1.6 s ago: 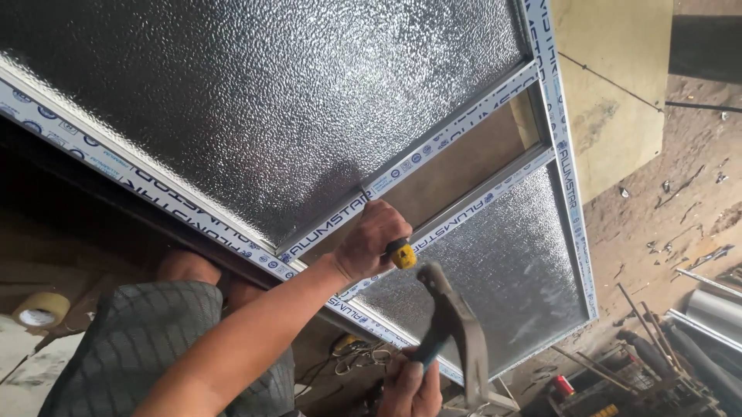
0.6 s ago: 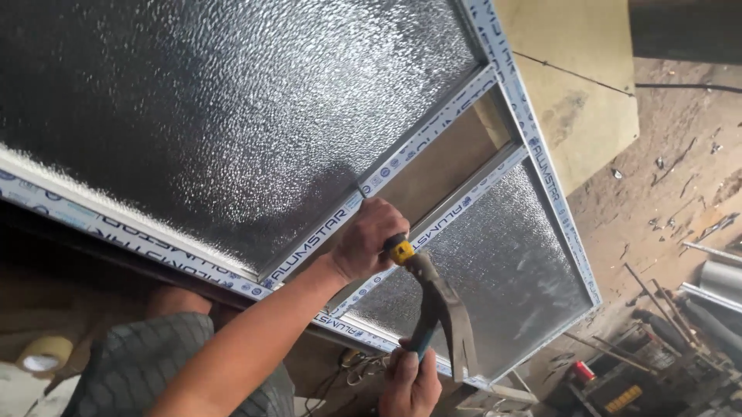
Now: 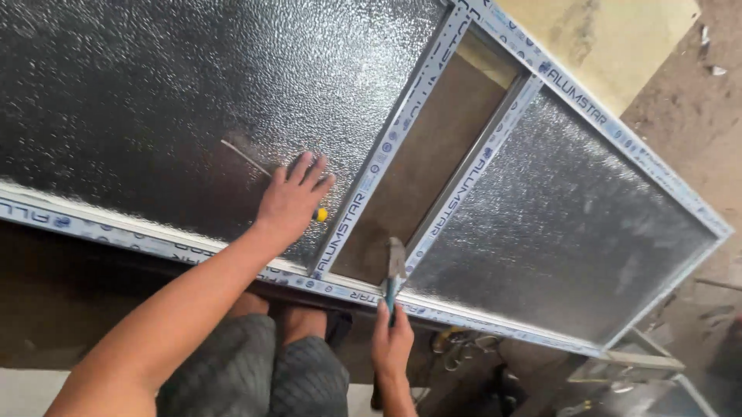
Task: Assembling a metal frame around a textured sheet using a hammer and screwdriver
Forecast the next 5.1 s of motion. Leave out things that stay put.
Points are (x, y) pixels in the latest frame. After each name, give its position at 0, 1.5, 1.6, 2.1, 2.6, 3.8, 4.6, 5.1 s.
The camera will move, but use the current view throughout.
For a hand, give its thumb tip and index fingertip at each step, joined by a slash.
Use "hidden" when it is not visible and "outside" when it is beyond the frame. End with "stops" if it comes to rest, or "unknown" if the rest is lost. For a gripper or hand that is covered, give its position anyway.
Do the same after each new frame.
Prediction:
claw hammer with teal handle: (393, 281) (367, 261) (367, 265) (346, 298) outside outside outside outside
yellow and black screwdriver: (290, 192) (177, 224) (156, 219) (177, 241) (281, 337) (297, 323) (290, 326) (286, 325)
left hand: (305, 203)/(335, 174) (190, 232)/(232, 204) (166, 228)/(218, 199) (178, 260)/(206, 257) (275, 349)/(288, 351) (295, 339)/(302, 335) (283, 343)/(294, 335) (281, 340)/(291, 333)
right hand: (385, 303)/(388, 297) (346, 283)/(356, 284) (348, 284)/(355, 286) (319, 312)/(311, 314) outside outside outside outside

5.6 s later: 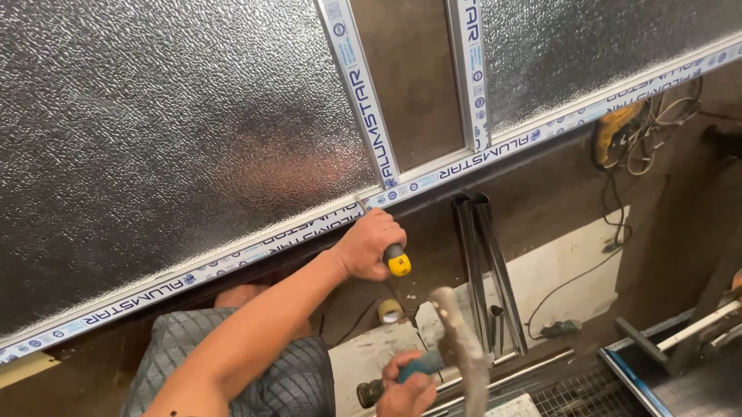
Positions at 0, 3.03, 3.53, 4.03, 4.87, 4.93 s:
claw hammer with teal handle: (441, 358) (403, 367) (390, 373) (376, 344) (369, 340) (370, 342)
yellow and black screwdriver: (387, 246) (347, 266) (342, 266) (345, 263) (331, 264) (330, 264)
left hand: (390, 263)/(395, 252) (348, 281)/(355, 271) (344, 284)/(352, 275) (344, 282)/(350, 272) (337, 283)/(341, 275) (335, 284)/(340, 277)
right hand: (418, 365)/(393, 363) (386, 375)/(380, 381) (373, 376)/(364, 371) (372, 373)/(354, 372) (365, 368)/(357, 358) (370, 368)/(363, 366)

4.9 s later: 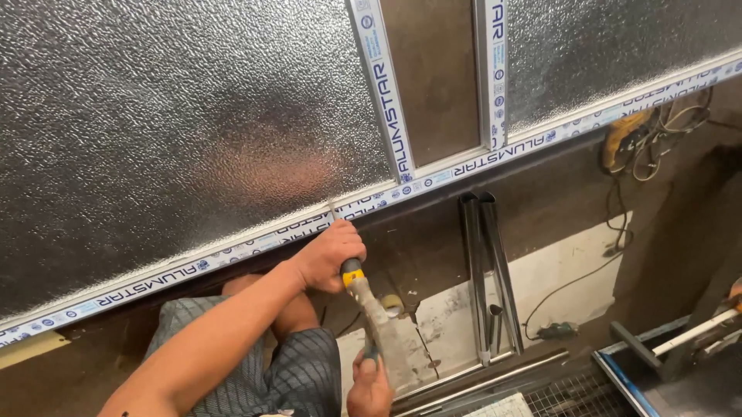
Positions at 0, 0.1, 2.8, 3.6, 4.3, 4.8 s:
claw hammer with teal handle: (376, 332) (376, 334) (356, 365) (353, 378) (345, 380) (343, 385)
yellow and black screwdriver: (345, 255) (344, 255) (319, 267) (311, 276) (305, 277) (299, 274)
left hand: (350, 274)/(355, 266) (349, 275)/(354, 268) (322, 289)/(327, 280) (312, 292)/(319, 284) (314, 294)/(314, 286) (303, 293)/(309, 287)
right hand: (372, 359)/(363, 350) (376, 359)/(368, 357) (360, 375)/(349, 377) (344, 386)/(342, 383) (342, 369)/(339, 377) (348, 384)/(347, 395)

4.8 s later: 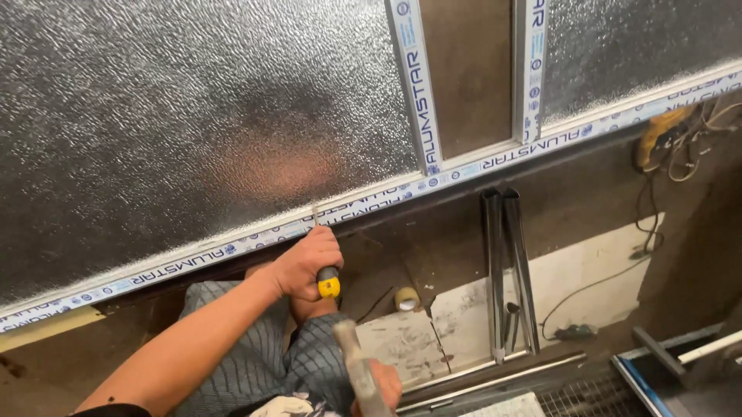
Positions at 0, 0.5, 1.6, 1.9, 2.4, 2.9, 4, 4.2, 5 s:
claw hammer with teal handle: (361, 375) (349, 353) (351, 361) (325, 360) (334, 364) (364, 373) (376, 361) (378, 383) (367, 383)
yellow and black screwdriver: (325, 263) (322, 269) (259, 230) (262, 206) (293, 248) (343, 271) (350, 256) (339, 267) (336, 261)
left hand: (328, 281)/(333, 276) (327, 287)/(329, 280) (274, 244)/(296, 215) (270, 208)/(304, 179) (294, 259)/(310, 258) (364, 284)/(355, 278) (361, 266)/(363, 266) (344, 277)/(350, 277) (344, 274)/(345, 272)
right hand: (365, 375)/(365, 385) (353, 386)/(357, 383) (346, 384)/(338, 400) (322, 386)/(312, 402) (315, 384)/(311, 368) (363, 387)/(338, 370) (375, 374)/(345, 366) (369, 399)/(345, 379) (353, 392)/(332, 374)

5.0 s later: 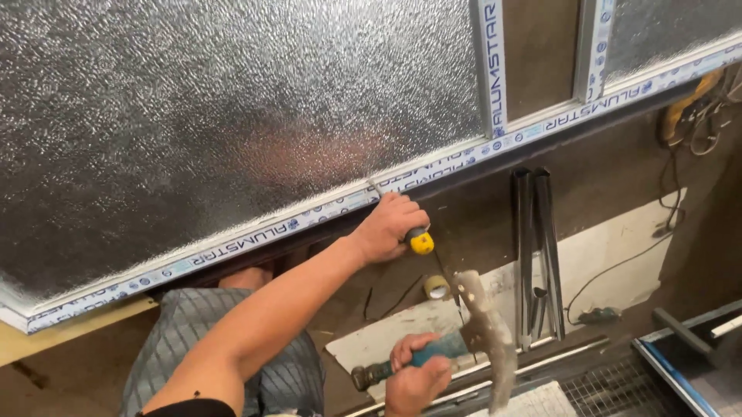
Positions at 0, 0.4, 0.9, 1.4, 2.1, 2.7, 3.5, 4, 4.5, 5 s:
claw hammer with teal handle: (452, 345) (450, 349) (428, 306) (428, 308) (444, 360) (434, 333) (419, 319) (422, 322) (424, 344) (422, 352)
yellow and black screwdriver: (407, 226) (400, 234) (401, 226) (393, 228) (384, 237) (382, 238) (377, 238) (373, 236) (369, 244) (361, 245)
left hand: (415, 239)/(418, 236) (405, 241)/(412, 239) (407, 236)/(415, 234) (403, 243)/(410, 238) (395, 245)/(397, 245) (390, 249)/(395, 246) (384, 249)/(390, 246) (387, 251)/(386, 248) (378, 255)/(381, 253) (369, 256)/(374, 255)
right hand: (442, 353)/(410, 341) (439, 354)/(406, 344) (430, 337)/(400, 331) (429, 327)/(398, 333) (433, 370)/(401, 360) (424, 350)/(397, 345) (417, 339)/(387, 343) (419, 345)/(389, 345) (416, 358)/(386, 360) (407, 370)/(383, 358)

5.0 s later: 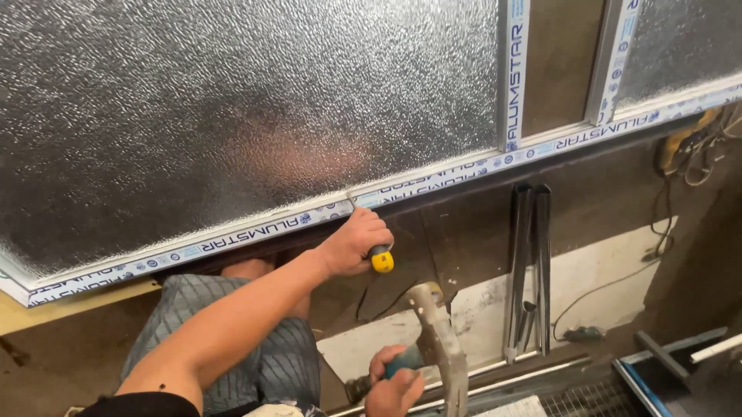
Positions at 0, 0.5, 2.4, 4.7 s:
claw hammer with teal handle: (422, 351) (417, 359) (380, 323) (366, 339)
yellow and black screwdriver: (372, 242) (369, 245) (351, 246) (335, 255)
left hand: (379, 253)/(384, 253) (382, 255)/(382, 254) (364, 260)/(365, 259) (347, 263)/(347, 265)
right hand: (408, 367)/(382, 355) (404, 367)/(374, 365) (377, 354)/(357, 363) (363, 355)/(362, 352)

